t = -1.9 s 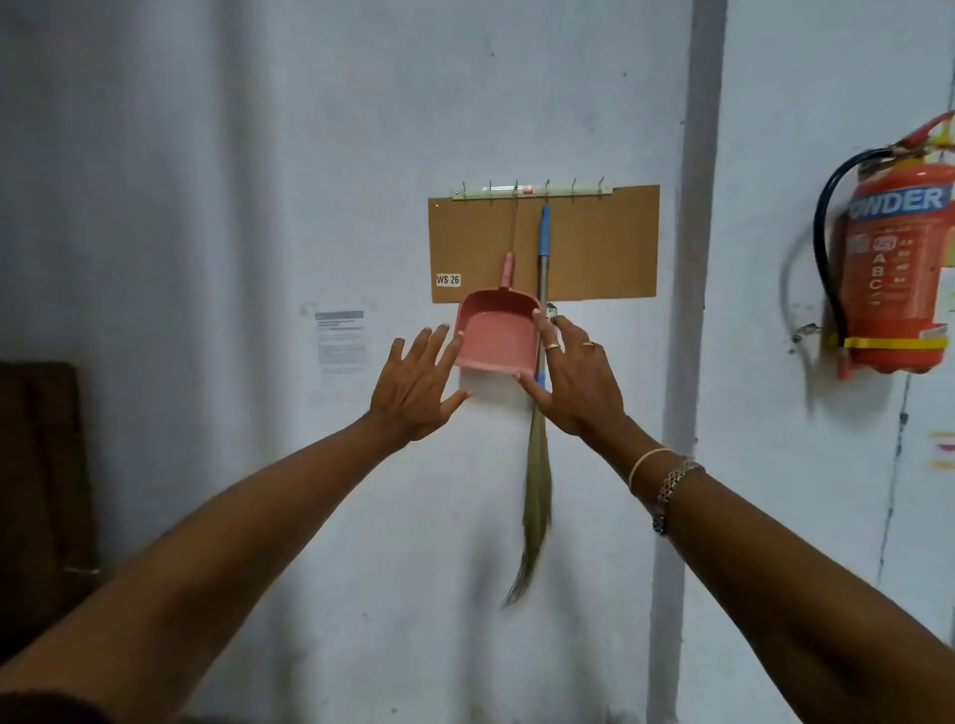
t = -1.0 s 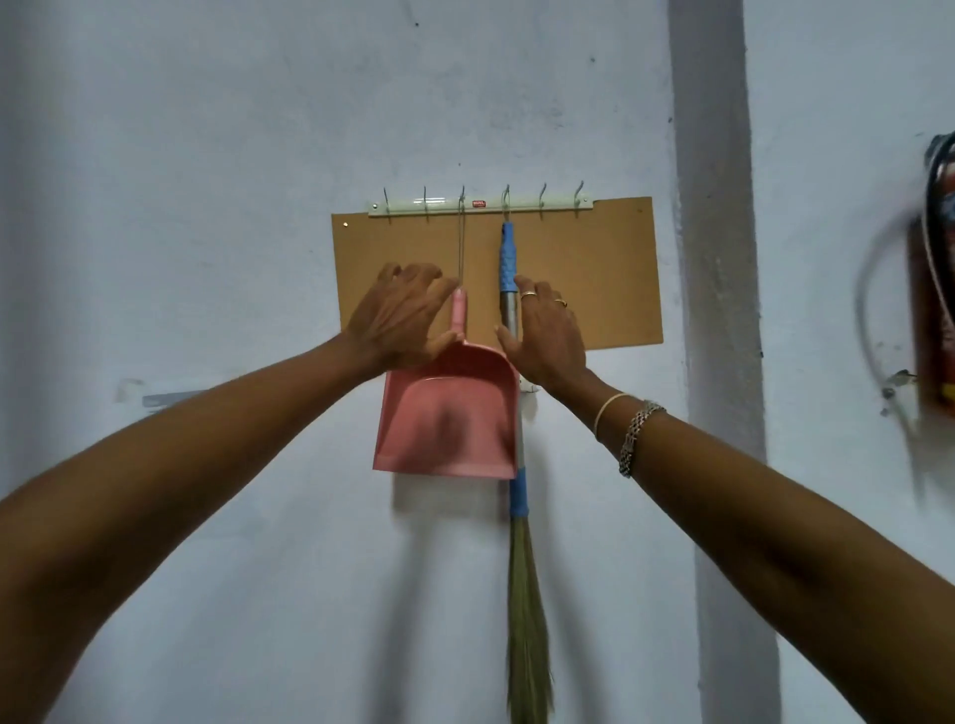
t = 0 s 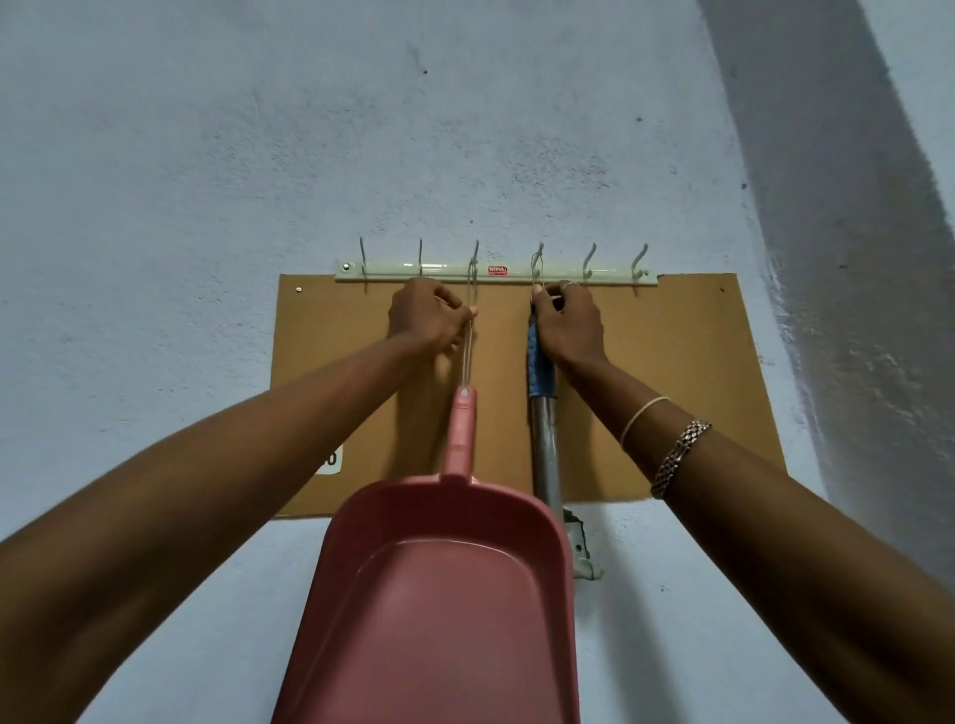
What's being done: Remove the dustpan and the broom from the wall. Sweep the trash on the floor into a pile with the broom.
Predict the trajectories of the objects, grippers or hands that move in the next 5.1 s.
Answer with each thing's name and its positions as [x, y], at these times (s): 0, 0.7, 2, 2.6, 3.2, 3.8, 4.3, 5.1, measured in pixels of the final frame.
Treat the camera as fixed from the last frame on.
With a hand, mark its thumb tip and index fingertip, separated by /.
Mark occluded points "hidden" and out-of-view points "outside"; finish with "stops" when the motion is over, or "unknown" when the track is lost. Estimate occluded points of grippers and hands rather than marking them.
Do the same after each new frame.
pink dustpan: [440, 597] [453, 564] outside hidden hidden hidden hidden hidden
grass broom with blue handle: [546, 455] [558, 417] outside hidden hidden hidden hidden hidden
left hand: [475, 311]/[461, 314] [457, 251]/[452, 260] [534, 466]/[540, 479] outside unknown
right hand: [538, 284]/[533, 301] [554, 248]/[549, 259] [584, 432]/[592, 447] unknown

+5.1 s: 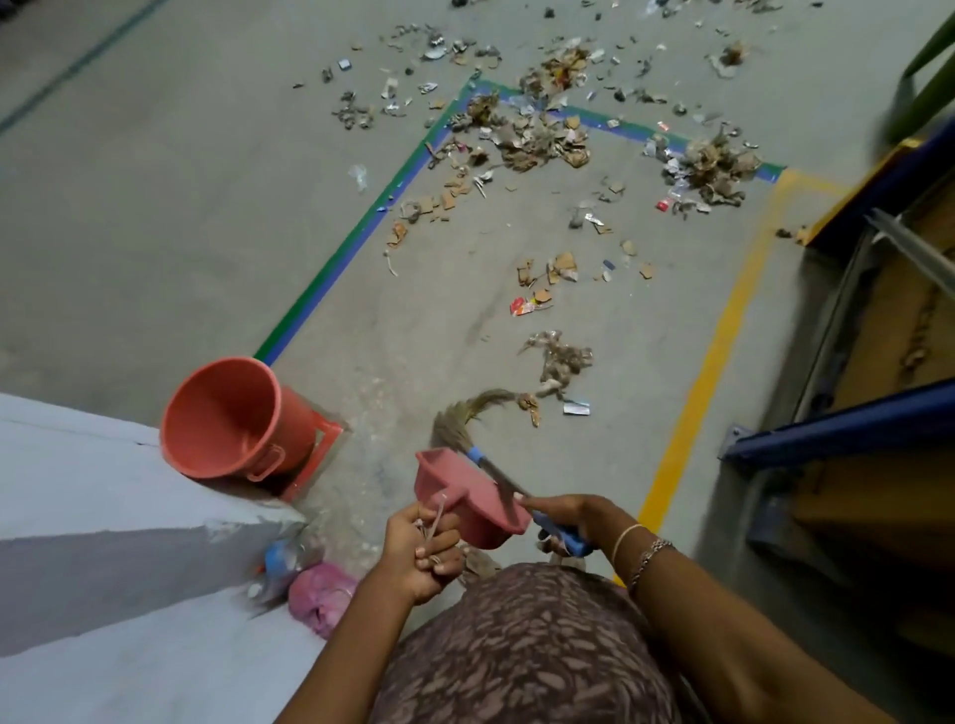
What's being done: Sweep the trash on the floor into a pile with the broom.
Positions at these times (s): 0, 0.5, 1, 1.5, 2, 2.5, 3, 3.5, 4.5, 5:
pink dustpan: [469, 497] [493, 493] [476, 514] [407, 535] [352, 611] [373, 582] [349, 532] [287, 528] [473, 389] [423, 308]
grass broom with blue handle: [492, 472] [504, 526] [463, 535] [463, 569] [462, 565] [459, 562] [449, 525] [475, 457] [578, 431] [514, 367]
left hand: [444, 521]/[446, 528] [474, 530]/[469, 547] [415, 490]/[437, 549] [352, 537]/[381, 568] [359, 557]/[348, 557] [385, 529]/[390, 516] [355, 510]/[335, 506] [294, 479]/[302, 480] [413, 428]/[406, 401] [364, 348]/[358, 355]
right hand: [515, 498]/[529, 538] [476, 560]/[484, 578] [434, 568]/[432, 561] [471, 640]/[476, 645] [476, 652]/[483, 659] [464, 640]/[472, 645] [485, 594]/[477, 630] [494, 564]/[489, 564] [560, 458]/[555, 472] [499, 408]/[494, 417]

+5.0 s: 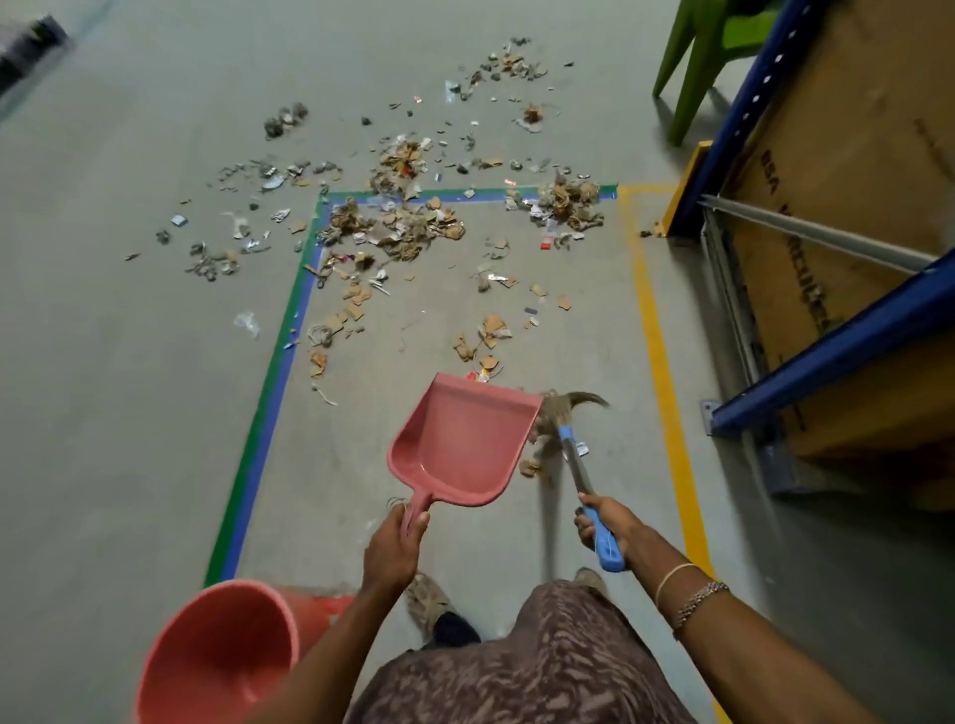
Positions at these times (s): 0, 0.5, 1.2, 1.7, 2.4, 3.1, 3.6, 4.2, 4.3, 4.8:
pink dustpan: [463, 442] [404, 408] [377, 376] [371, 352] [309, 332] [294, 331] [284, 314] [280, 297] [278, 293] [251, 283]
grass broom with blue handle: [573, 455] [541, 430] [512, 439] [474, 367] [455, 438] [402, 372] [418, 349] [416, 320] [412, 301] [415, 351]
paper and cardboard trash scraps: [407, 231] [407, 231] [355, 203] [356, 190] [322, 192] [332, 184] [319, 173] [342, 173] [337, 170] [324, 172]
left hand: [423, 515]/[418, 526] [366, 474]/[357, 461] [336, 420]/[328, 412] [336, 382]/[332, 385] [267, 344]/[251, 362] [252, 345]/[237, 352] [250, 329]/[243, 341] [245, 313]/[236, 327] [243, 311]/[236, 323] [218, 294]/[214, 307]
right hand: [579, 503]/[584, 515] [540, 494]/[538, 495] [500, 469]/[495, 469] [473, 421]/[465, 426] [418, 483]/[423, 483] [370, 419]/[378, 423] [392, 411]/[405, 401] [394, 360]/[402, 365] [393, 345]/[401, 346] [385, 381]/[388, 388]

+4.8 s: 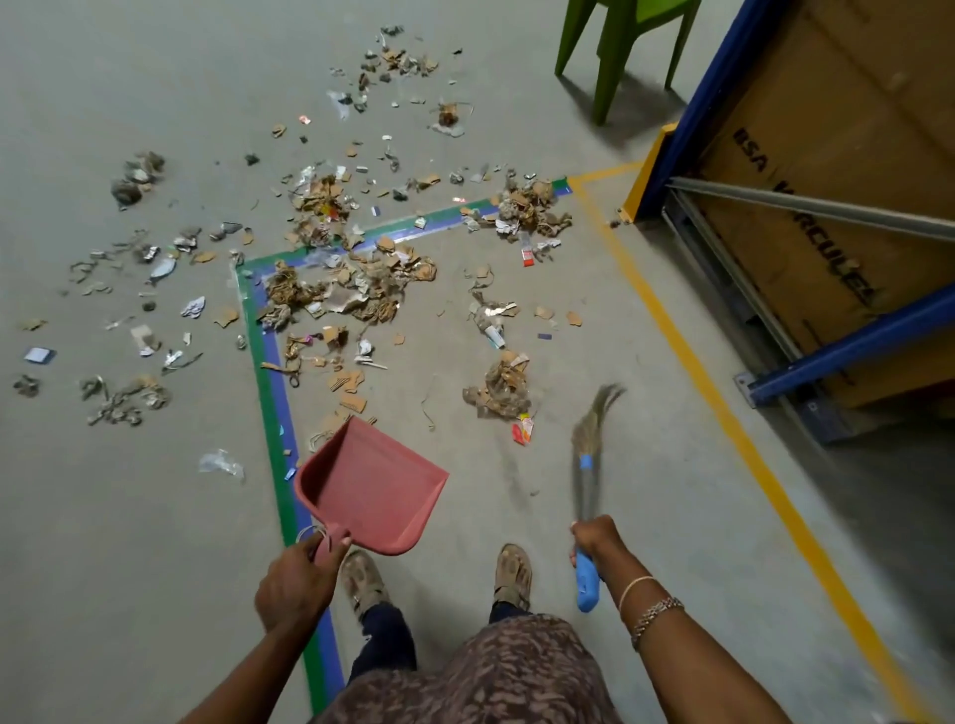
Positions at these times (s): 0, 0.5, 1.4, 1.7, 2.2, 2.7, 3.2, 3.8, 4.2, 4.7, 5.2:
pink dustpan: [370, 487] [288, 477] [263, 512] [242, 541] [175, 574] [88, 613] [59, 634] [12, 691] outside outside outside
grass broom with blue handle: [586, 481] [443, 429] [483, 586] [434, 513] [456, 529] [305, 583] [340, 651] [226, 665] [139, 675] outside [117, 688]
paper and cardboard trash scraps: [369, 287] [307, 285] [316, 303] [305, 315] [294, 316] [193, 341] [173, 347] [103, 404] [38, 457] outside [100, 398]
left hand: [347, 530]/[331, 543] [252, 517]/[241, 519] [222, 558]/[215, 555] [199, 593]/[191, 588] [133, 636]/[129, 638] [31, 677]/[37, 671] outside/[1, 697] outside outside outside outside
right hand: [574, 534]/[578, 540] [437, 488]/[444, 490] [453, 639]/[466, 643] [422, 584]/[431, 585] [421, 595]/[431, 597] [302, 653]/[296, 666] outside unknown

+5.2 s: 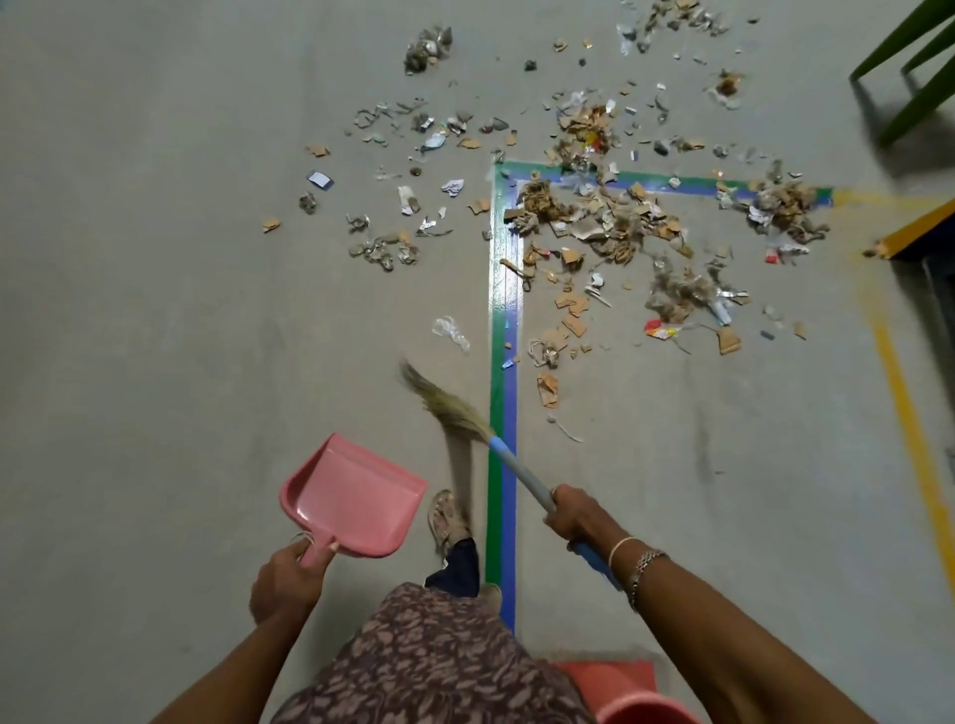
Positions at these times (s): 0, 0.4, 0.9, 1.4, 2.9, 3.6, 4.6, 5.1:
pink dustpan: [352, 499] [398, 444] [463, 430] [502, 434] [504, 437] [411, 406] [373, 282] [284, 261]
grass broom with blue handle: [516, 464] [621, 363] [621, 420] [725, 385] [761, 415] [543, 354] [594, 229] [385, 251]
paper and cardboard trash scraps: [604, 227] [613, 206] [647, 204] [700, 199] [669, 211] [638, 199] [624, 136] [540, 125]
left hand: [332, 537]/[319, 561] [380, 478]/[363, 499] [448, 464]/[424, 476] [500, 477]/[473, 510] [497, 477]/[470, 489] [406, 454]/[386, 463] [359, 315]/[342, 334] [259, 290]/[228, 283]
right hand: [550, 518]/[555, 509] [626, 428]/[634, 429] [697, 493]/[685, 470] [772, 433]/[775, 430] [770, 480]/[780, 478] [599, 408]/[597, 384] [599, 302]/[609, 289] [423, 295]/[435, 278]

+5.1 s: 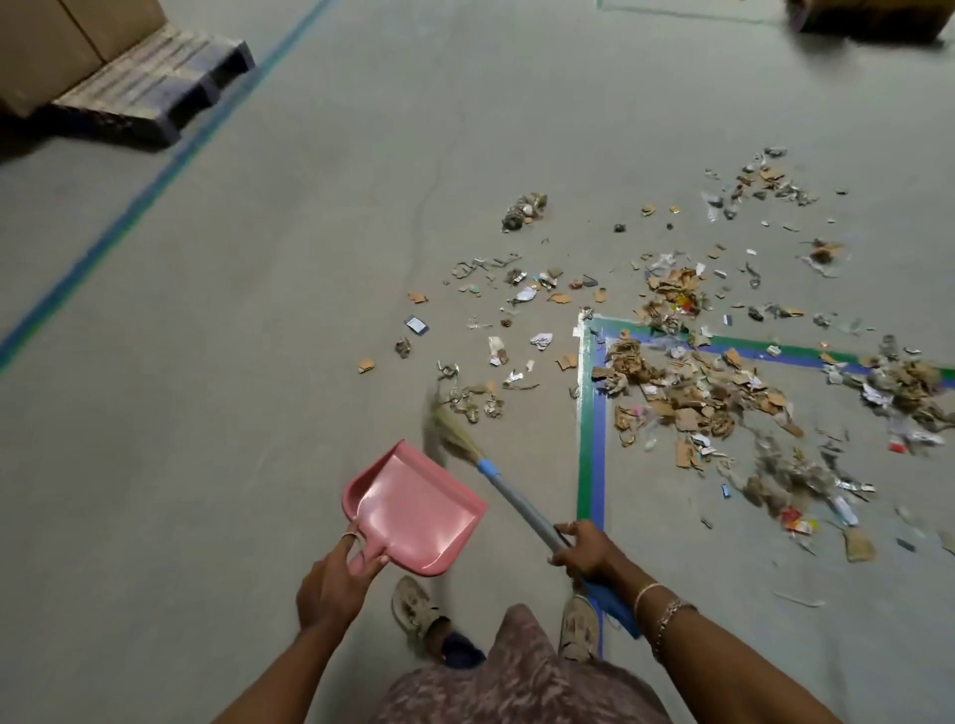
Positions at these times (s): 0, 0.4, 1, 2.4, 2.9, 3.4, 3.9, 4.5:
pink dustpan: [412, 509] [348, 507] [348, 467] [386, 365] [363, 339] [289, 322] [267, 283] [289, 267]
grass broom with blue handle: [510, 494] [507, 474] [544, 414] [584, 373] [459, 341] [371, 362] [414, 326] [402, 285]
paper and cardboard trash scraps: [694, 393] [659, 385] [646, 385] [674, 324] [641, 304] [551, 280] [513, 264] [540, 252]
left hand: [388, 552]/[353, 529] [320, 552]/[286, 537] [319, 513]/[281, 492] [352, 410]/[322, 378] [333, 369]/[299, 351] [247, 352]/[232, 328] [223, 310]/[219, 291] [242, 304]/[241, 264]
right hand: [554, 562]/[561, 529] [515, 534]/[535, 521] [542, 484]/[550, 480] [562, 437]/[569, 442] [477, 398]/[488, 389] [374, 381]/[387, 383] [400, 376]/[405, 382] [414, 339]/[418, 337]

